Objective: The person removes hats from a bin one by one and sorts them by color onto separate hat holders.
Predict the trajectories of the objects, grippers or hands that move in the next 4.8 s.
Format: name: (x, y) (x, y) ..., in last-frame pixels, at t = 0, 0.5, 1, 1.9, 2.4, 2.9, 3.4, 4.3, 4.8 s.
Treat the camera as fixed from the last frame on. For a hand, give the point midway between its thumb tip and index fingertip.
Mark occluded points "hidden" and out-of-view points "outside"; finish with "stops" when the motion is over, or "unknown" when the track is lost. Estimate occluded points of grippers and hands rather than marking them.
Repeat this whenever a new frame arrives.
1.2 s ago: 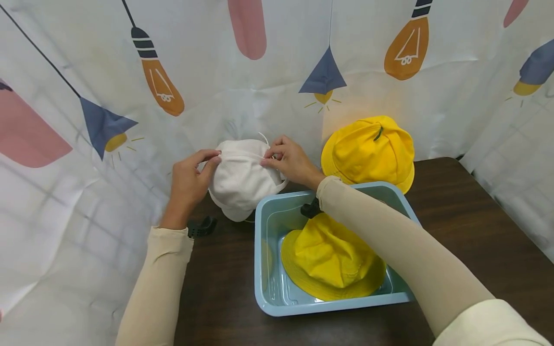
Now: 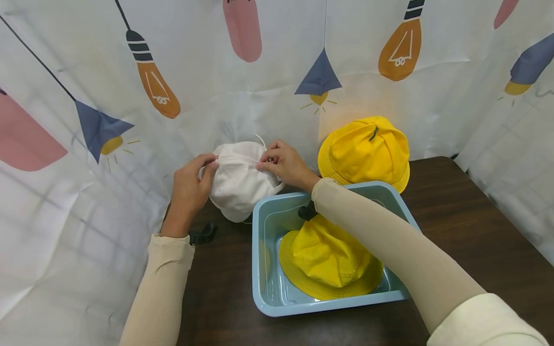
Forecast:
left hand: (206, 160) (203, 159) (201, 158) (226, 196) (245, 221) (250, 228) stops
right hand: (249, 167) (247, 165) (259, 159) (303, 197) (313, 212) (314, 225) (316, 233) (326, 242) (328, 231)

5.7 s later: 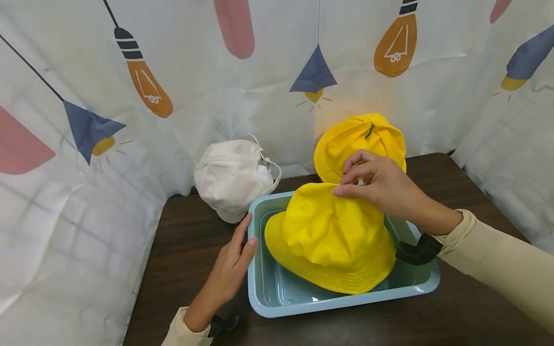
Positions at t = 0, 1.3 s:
yellow bucket hat: (332, 237) (354, 149)
right hand: (331, 192) (367, 82)

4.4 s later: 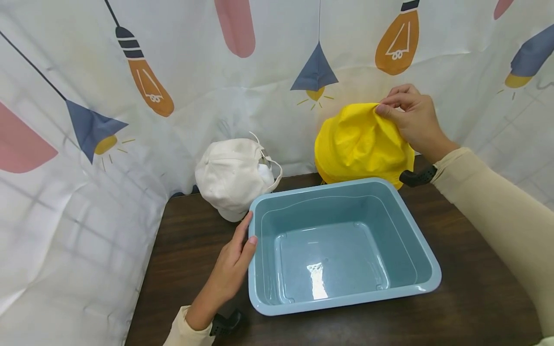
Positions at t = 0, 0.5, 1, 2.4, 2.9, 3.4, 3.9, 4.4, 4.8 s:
left hand: (245, 227) (245, 227) (244, 223) (335, 131) (328, 139) (329, 140) (335, 138) (333, 138) (328, 145)
right hand: (373, 104) (372, 111) (390, 102) (408, 116) (402, 116) (401, 114) (403, 114) (399, 115) (397, 120)

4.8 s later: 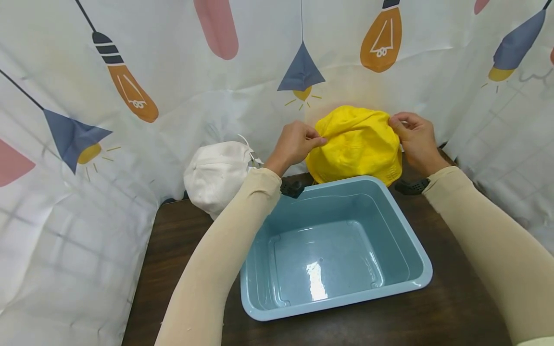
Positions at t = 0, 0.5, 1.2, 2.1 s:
left hand: (316, 146) (317, 149) (331, 122) (329, 128)
right hand: (384, 118) (386, 121) (385, 147) (385, 157)

